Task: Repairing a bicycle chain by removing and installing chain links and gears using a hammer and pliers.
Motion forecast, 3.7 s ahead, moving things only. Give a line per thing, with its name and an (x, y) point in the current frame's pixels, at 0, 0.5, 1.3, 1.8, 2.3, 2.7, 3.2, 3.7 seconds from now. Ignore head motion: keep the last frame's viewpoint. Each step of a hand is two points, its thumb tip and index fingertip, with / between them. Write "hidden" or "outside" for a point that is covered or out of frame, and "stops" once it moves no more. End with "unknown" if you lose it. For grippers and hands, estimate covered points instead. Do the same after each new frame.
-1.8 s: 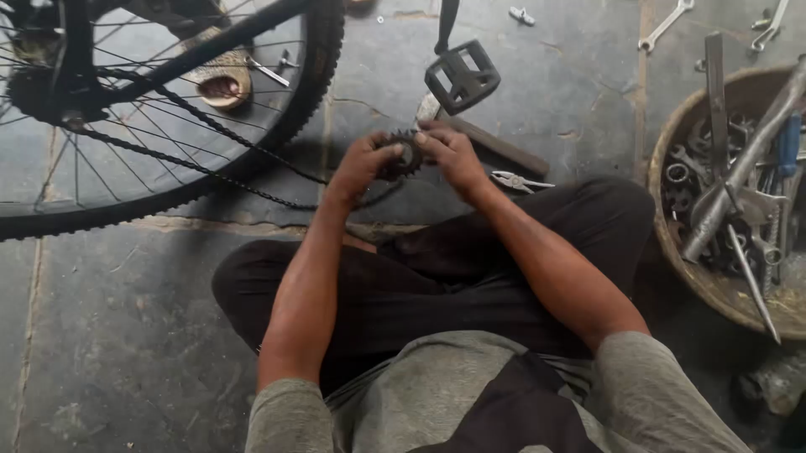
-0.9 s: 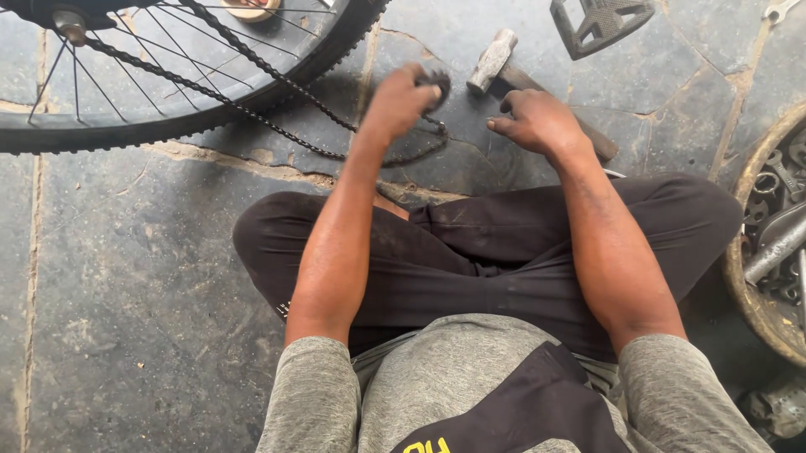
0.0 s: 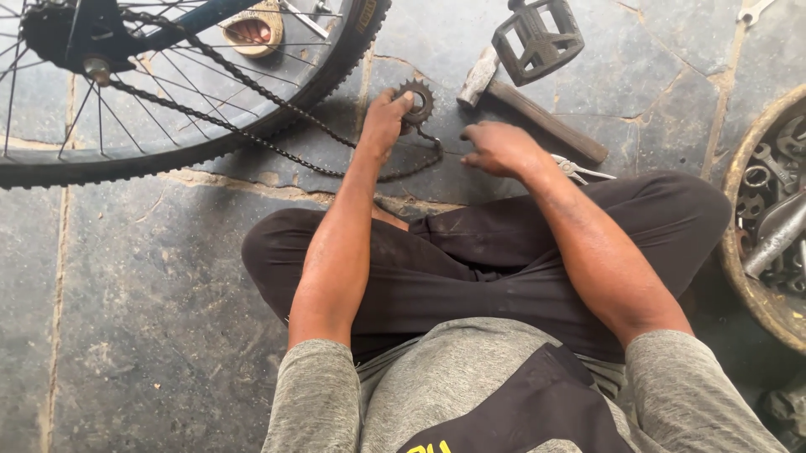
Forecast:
small black toothed sprocket: (414, 101) (409, 94) (422, 109) (424, 126) (422, 130) (422, 133) (422, 128) (428, 139)
left hand: (411, 95)/(408, 91) (404, 86)/(405, 85) (424, 106)/(412, 104) (425, 130)/(414, 118) (422, 134)/(412, 123) (423, 135)/(412, 126) stops
right hand: (465, 159)/(469, 138) (459, 176)/(438, 145) (454, 169)/(450, 145) (467, 155)/(483, 147) (470, 153)/(486, 141) (470, 150)/(487, 140) (471, 149)/(488, 139) (474, 143)/(492, 132)

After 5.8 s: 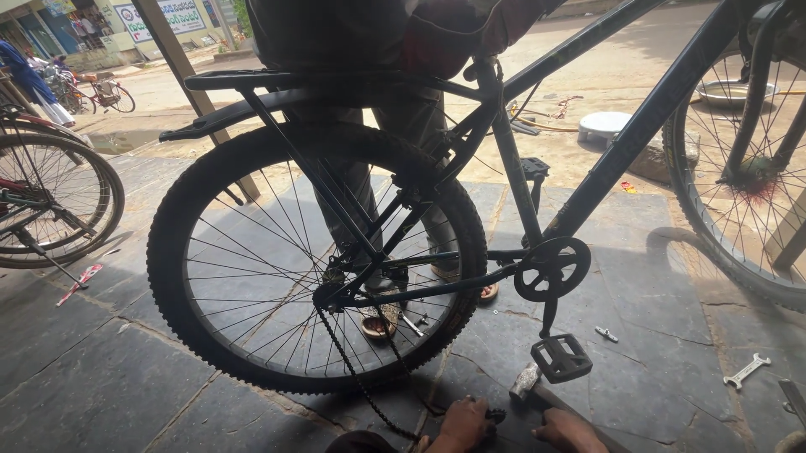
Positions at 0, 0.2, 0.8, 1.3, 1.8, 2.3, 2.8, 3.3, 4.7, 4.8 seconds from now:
small black toothed sprocket: (494, 416) (495, 416) (497, 416) (492, 405) (488, 397) (477, 390) (480, 384) (477, 379) (487, 386) (486, 386)
left hand: (494, 424)/(482, 412) (494, 424)/(484, 412) (483, 413)/(482, 409) (489, 415)/(483, 404) (483, 404)/(479, 385) (476, 395)/(466, 389) (479, 382)/(470, 379) (474, 374)/(465, 369) (487, 388)/(477, 386) (487, 389)/(477, 386)
right hand: (531, 446)/(546, 441) (534, 433)/(549, 428) (537, 430)/(551, 426) (536, 427)/(551, 424) (536, 420)/(553, 424) (527, 413)/(544, 415) (532, 412)/(547, 414) (506, 427)/(490, 396) (538, 400)/(554, 401) (538, 400)/(554, 402)

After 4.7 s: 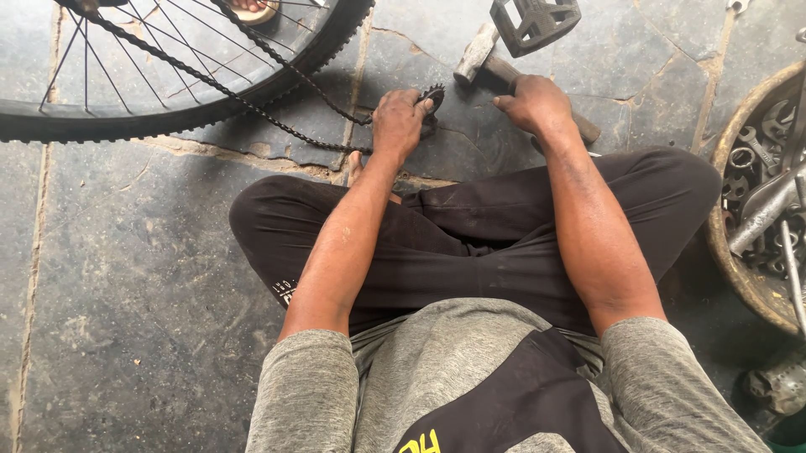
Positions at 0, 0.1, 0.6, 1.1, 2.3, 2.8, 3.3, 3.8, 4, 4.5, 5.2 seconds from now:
small black toothed sprocket: (431, 98) (431, 98) (431, 98) (433, 104) (419, 100) (420, 100) (422, 99) (427, 107) (427, 107) (411, 105) (405, 94)
hammer with wooden handle: (518, 83) (517, 83) (517, 83) (523, 80) (535, 103) (533, 101) (534, 101) (518, 72) (523, 50) (505, 110) (534, 103)
left hand: (431, 101)/(419, 99) (431, 102)/(419, 100) (432, 102)/(421, 101) (433, 114)/(422, 105) (417, 102)/(408, 104) (421, 103)/(411, 110) (423, 103)/(411, 113) (427, 118)/(416, 106) (426, 121)/(417, 108) (413, 105)/(401, 100) (401, 84)/(393, 89)
right hand: (495, 101)/(515, 97) (496, 101)/(515, 97) (498, 99)/(520, 94) (507, 87)/(524, 72) (504, 106)/(533, 101) (504, 104)/(534, 104) (504, 105)/(534, 103) (513, 105)/(524, 92) (504, 94)/(511, 92) (500, 125)/(515, 116) (477, 123)/(481, 98)

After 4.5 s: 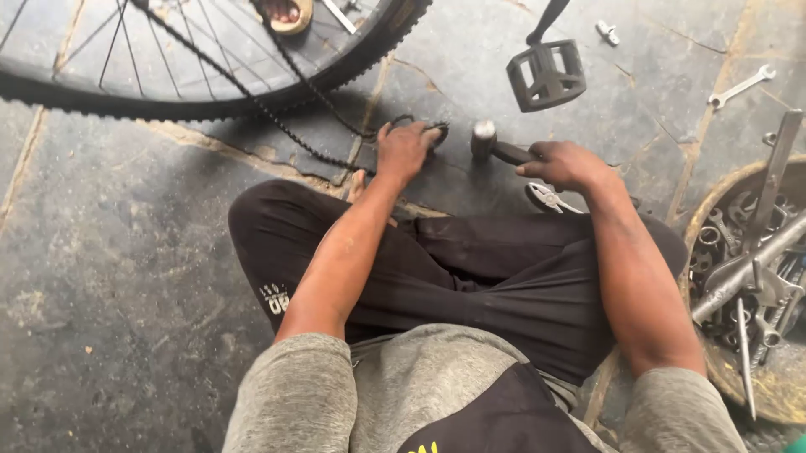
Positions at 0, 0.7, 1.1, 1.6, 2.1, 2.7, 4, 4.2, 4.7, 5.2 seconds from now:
small black toothed sprocket: (436, 135) (433, 124) (440, 119) (458, 136) (443, 133) (442, 133) (446, 140) (445, 136) (446, 143) (454, 130)
hammer with wooden handle: (523, 156) (553, 158) stops
left hand: (438, 135)/(426, 129) (432, 114)/(421, 117) (434, 124)/(440, 115) (455, 120)/(449, 123) (442, 120)/(437, 127) (438, 116)/(433, 127) (445, 124)/(436, 129) (443, 118)/(436, 125) (444, 130)/(443, 135) (431, 118)/(422, 121)
right hand: (520, 170)/(532, 164) (498, 164)/(504, 142) (474, 174)/(483, 153) (460, 161)/(472, 155) (452, 166)/(463, 160) (451, 160)/(463, 153) (452, 157)/(461, 146) (454, 159)/(461, 152) (455, 147)/(467, 123) (458, 130)/(464, 124)

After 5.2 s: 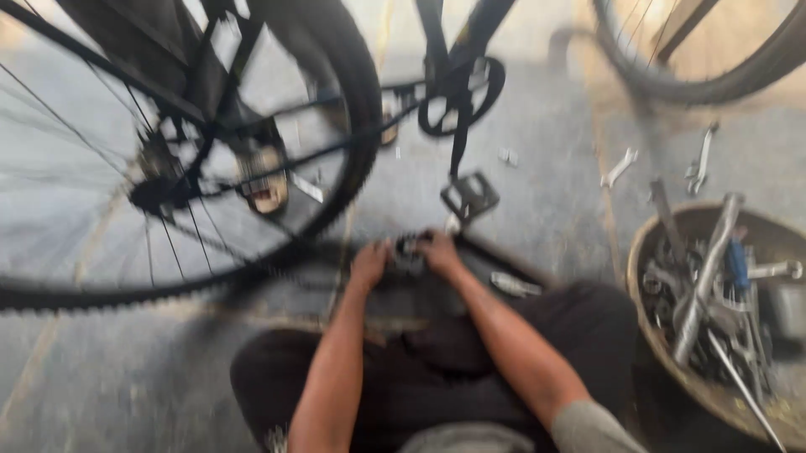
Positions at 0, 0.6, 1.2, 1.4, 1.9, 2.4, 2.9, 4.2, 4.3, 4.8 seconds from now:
small black toothed sprocket: (409, 247) (425, 235) (416, 248) (417, 248) (417, 246) (417, 290) (420, 289) (403, 256) stops
black bicycle chain: (264, 264) (295, 267) stops
left hand: (389, 242)/(384, 246) (401, 257)/(391, 248) (397, 246)/(394, 247) (395, 246)/(397, 249) (398, 257)/(397, 247) (394, 252)/(395, 248) (394, 253)/(395, 249) (407, 261)/(402, 255) stops
right hand: (413, 246)/(417, 240) (425, 236)/(433, 230) (416, 247)/(420, 238) (417, 247)/(420, 239) (416, 246)/(422, 237) (423, 297)/(426, 286) (425, 294)/(427, 283) (405, 254)/(404, 247) stops

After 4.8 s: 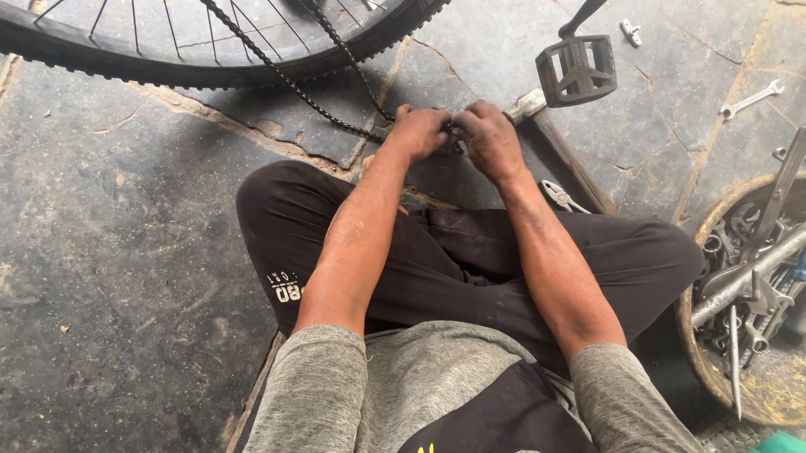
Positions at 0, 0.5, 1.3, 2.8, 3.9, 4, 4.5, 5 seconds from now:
small black toothed sprocket: (451, 130) (454, 128) (455, 133) (441, 101) (467, 100) (467, 104) (460, 115) (454, 107)
hammer with wooden handle: (558, 146) (550, 136) (541, 124) (546, 149) (564, 145) stops
black bicycle chain: (315, 108) (304, 96) (306, 96) (309, 98) (330, 76) (335, 76) (327, 81) (350, 117)
left hand: (448, 137)/(447, 128) (448, 138)/(438, 129) (443, 141)/(437, 133) (444, 108)/(426, 112) (473, 101)/(451, 103) (475, 107)/(451, 109) (469, 120)/(446, 121) (461, 114)/(442, 119)
right hand: (459, 128)/(456, 120) (487, 120)/(493, 99) (540, 144)/(551, 130) (514, 154)/(529, 139) (464, 147)/(475, 145) (456, 155)/(469, 153) (449, 174)/(463, 168) (462, 169)/(473, 158)

